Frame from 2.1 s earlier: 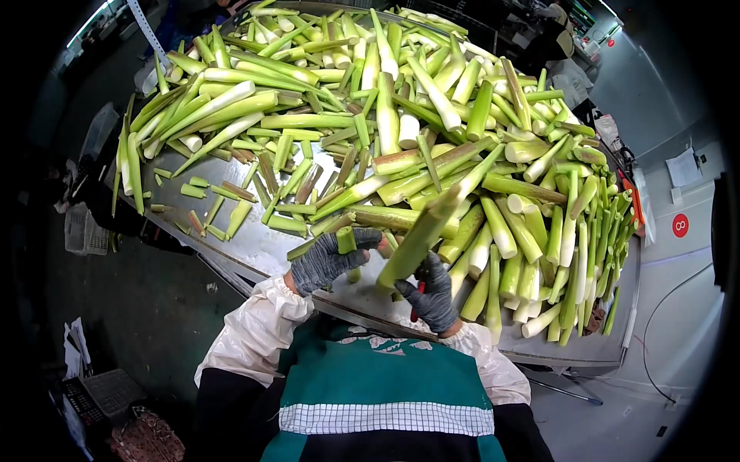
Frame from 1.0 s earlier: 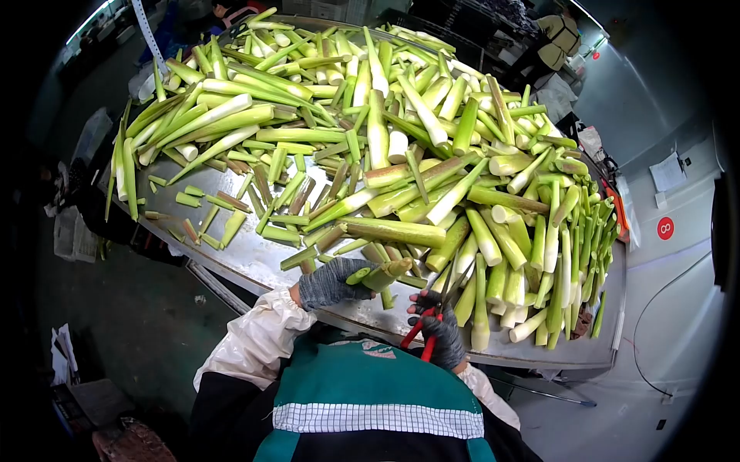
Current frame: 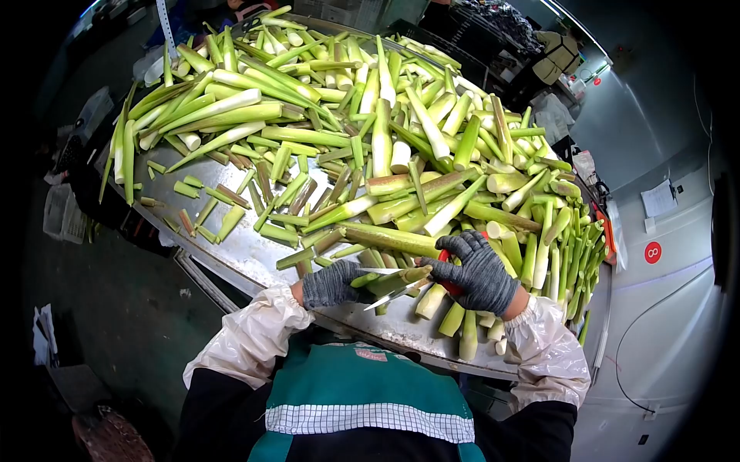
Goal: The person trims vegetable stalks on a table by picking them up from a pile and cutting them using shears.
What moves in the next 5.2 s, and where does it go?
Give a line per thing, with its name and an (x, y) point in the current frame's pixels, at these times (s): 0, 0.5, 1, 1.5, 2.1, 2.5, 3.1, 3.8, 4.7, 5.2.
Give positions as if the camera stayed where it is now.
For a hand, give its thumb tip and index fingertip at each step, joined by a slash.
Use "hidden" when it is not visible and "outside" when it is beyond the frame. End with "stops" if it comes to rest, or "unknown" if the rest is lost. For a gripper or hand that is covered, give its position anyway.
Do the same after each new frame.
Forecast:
red-handled shears: (422, 277) (423, 274) (419, 279) (432, 265) (563, 224) (612, 170) (580, 169) (395, 64) (434, 176) (383, 296)
short green stalk piece: (364, 280) (365, 282) (365, 287) (368, 281) (350, 265) (362, 253) (369, 247) (313, 241) (347, 254) (351, 261)
green stalk with brownish tip: (399, 280) (402, 283) (405, 290) (389, 283) (504, 238) (606, 175) hidden hidden hidden hidden
long tapered green stalk: hidden hidden hidden hidden hidden hidden hidden (384, 66) (415, 117) (387, 260)
left hand: (368, 299)/(387, 282) (367, 299)/(384, 282) (374, 301)/(387, 286) (376, 302)/(389, 282) (367, 275)/(378, 253) (378, 265)/(383, 247) (390, 260)/(398, 245) (334, 242)/(349, 231) (352, 254)/(365, 243) (368, 272)/(377, 249)
right hand: (447, 282)/(423, 262) (447, 280)/(420, 262) (438, 279)/(417, 264) (436, 272)/(428, 244) (540, 226)/(548, 206) (611, 181)/(616, 173) (581, 177)/(582, 170) (392, 73)/(400, 69) (416, 155)/(418, 139) (366, 293)/(381, 267)

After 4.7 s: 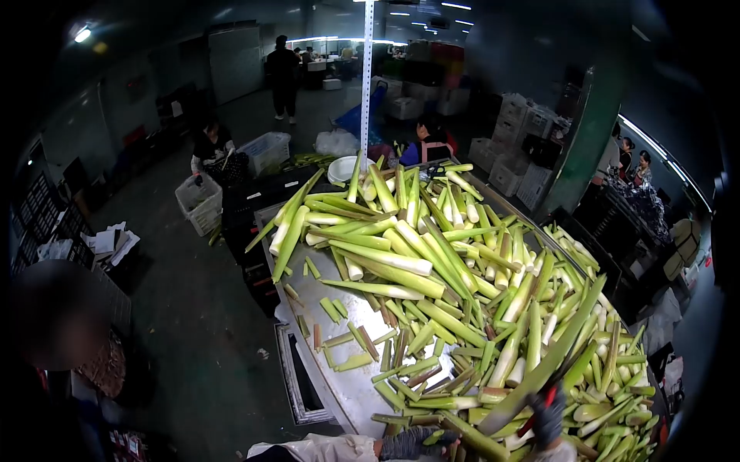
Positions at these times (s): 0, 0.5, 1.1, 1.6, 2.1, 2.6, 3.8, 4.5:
red-handled shears: (534, 413) outside outside outside outside outside outside outside
short green stalk piece: (435, 438) (437, 449) (442, 457) (448, 459) (447, 454) (448, 449) outside (437, 440)
long tapered green stalk: (546, 360) (463, 458) outside (476, 456) (472, 451) (473, 442) outside (446, 448)
left hand: (439, 441)/(454, 435) outside/(461, 449) outside/(462, 457) outside/(467, 456) outside/(463, 454) outside/(457, 454) outside (458, 439)/(458, 436)
right hand: (530, 394)/(539, 378) outside/(455, 459) outside/(458, 457) outside/(455, 457) outside outside outside outside

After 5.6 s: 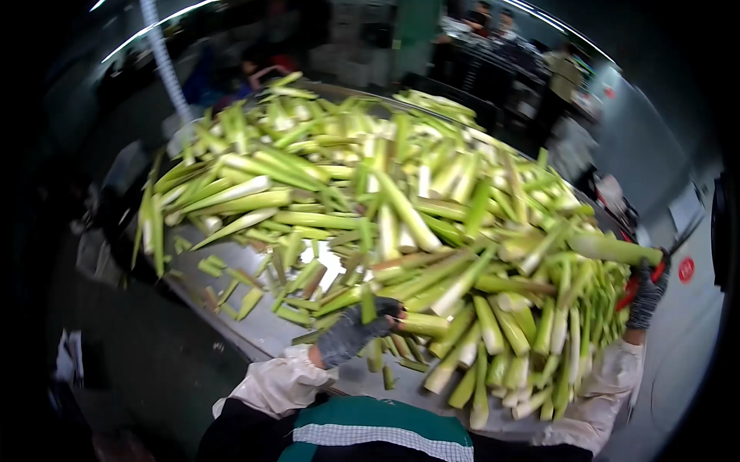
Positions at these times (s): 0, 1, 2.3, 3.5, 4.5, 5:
red-handled shears: (636, 277) (452, 163) (311, 164) (388, 381) (392, 386) (434, 401)
short green stalk piece: (369, 314) (302, 318) (267, 311) (351, 357) (358, 358) (363, 368)
dark green stalk: (295, 163) (295, 163) (280, 158) (394, 361) (378, 355) (383, 367)
left hand: (390, 320)/(398, 307) (313, 312)/(323, 300) (266, 304)/(282, 295) (368, 365)/(369, 340) (372, 380)/(378, 352) (373, 384)/(378, 369)
right hand: (647, 259)/(656, 248) (455, 168)/(448, 149) (311, 173)/(312, 161) (364, 380)/(386, 353) (375, 386)/(388, 363) (416, 411)/(429, 385)

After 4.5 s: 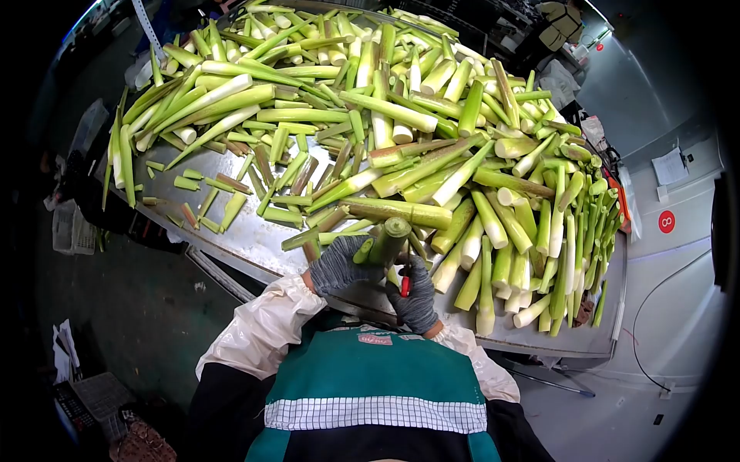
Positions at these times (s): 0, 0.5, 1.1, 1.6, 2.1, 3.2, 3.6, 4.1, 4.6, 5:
red-handled shears: (405, 281) (452, 295) (441, 281) (444, 280) (444, 281) (444, 274) (444, 275) (604, 207) (594, 128) (542, 77)
short green stalk piece: (363, 252) (371, 261) (379, 266) (383, 269) (383, 268) (387, 268) (388, 266) (360, 244) (358, 224) (333, 221)
dark green stalk: (388, 243) (396, 255) (408, 256) (413, 258) (416, 258) (409, 262) (415, 258) (612, 183) hidden hidden
left hand: (381, 276)/(385, 243) (385, 280)/(387, 261) (393, 282)/(399, 255) (396, 284)/(401, 257) (397, 283)/(403, 257) (398, 283)/(401, 256) (396, 282)/(400, 257) (384, 255)/(391, 231) (388, 234)/(392, 213) (361, 228)/(368, 208)
right hand: (385, 283)/(399, 253) (433, 310)/(445, 277) (445, 304)/(444, 260) (447, 307)/(450, 259) (449, 304)/(450, 257) (457, 292)/(453, 257) (426, 280)/(430, 245) (584, 201)/(592, 180) (597, 139)/(598, 129) (544, 98)/(545, 83)

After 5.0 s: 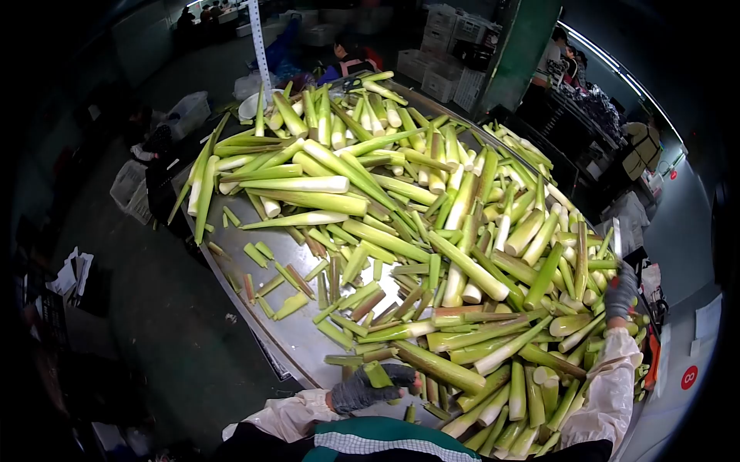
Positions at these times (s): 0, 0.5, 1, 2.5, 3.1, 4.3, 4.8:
red-handled shears: (619, 254) (342, 204) (354, 245) (426, 432) (442, 437) (455, 453) (458, 447)
short green stalk piece: (379, 378) (313, 367) (311, 360) (406, 408) (403, 411) (408, 416) (413, 413)
thick light green stalk: (314, 201) (283, 196) (287, 224) (446, 408) (443, 415) (451, 423) (459, 418)
left hand: (400, 394)/(414, 375) (325, 369)/(341, 351) (318, 351)/(331, 335) (413, 428)/(427, 399) (410, 431)/(424, 406) (417, 426)/(425, 405) (418, 424)/(427, 404)
right hand: (613, 277)/(619, 262) (343, 215)/(337, 199) (334, 255)/(341, 232) (412, 422)/(432, 409) (433, 433)/(452, 415) outside/(466, 443) outside/(468, 436)

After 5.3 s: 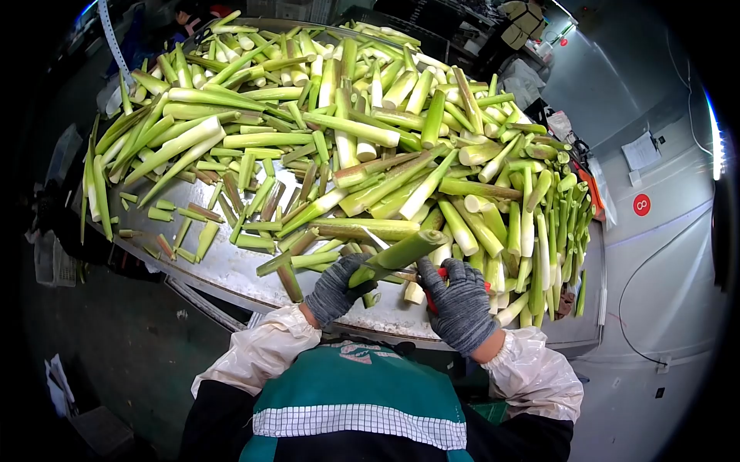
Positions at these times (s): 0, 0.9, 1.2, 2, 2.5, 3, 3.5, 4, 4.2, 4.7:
red-handled shears: (419, 277) (386, 268) (524, 234) (361, 129) (292, 97) (194, 136) (248, 211) (285, 257) (311, 224) (268, 137)
short green stalk piece: (362, 276) (353, 277) (343, 263) (317, 237) (270, 259) (190, 277) (194, 256) (211, 241) (204, 238) (196, 280)
thick light green stalk: (405, 252) (371, 273) (474, 236) hidden hidden hidden hidden hidden hidden hidden
pale stalk with white base: (176, 147) (176, 147) (176, 147) (176, 147) (176, 147) (160, 161) (200, 190) (224, 217) (224, 222) (228, 252)
left hand: (373, 288)/(370, 263) (371, 291)/(371, 264) (367, 270)/(365, 235) (339, 247)/(335, 220) (286, 260)/(289, 229) (187, 271)/(195, 248) (186, 239)/(194, 227) (214, 227)/(237, 219) (207, 232)/(233, 217) (206, 303)/(239, 282)
right hand: (434, 295)/(422, 258) (386, 284)/(383, 249) (500, 238)/(510, 205) (587, 176)/(594, 166) (301, 105)/(289, 94) (200, 145)/(190, 132) (233, 236)/(241, 206) (264, 270)/(275, 240) (295, 236)/(301, 218) (266, 146)/(248, 127)

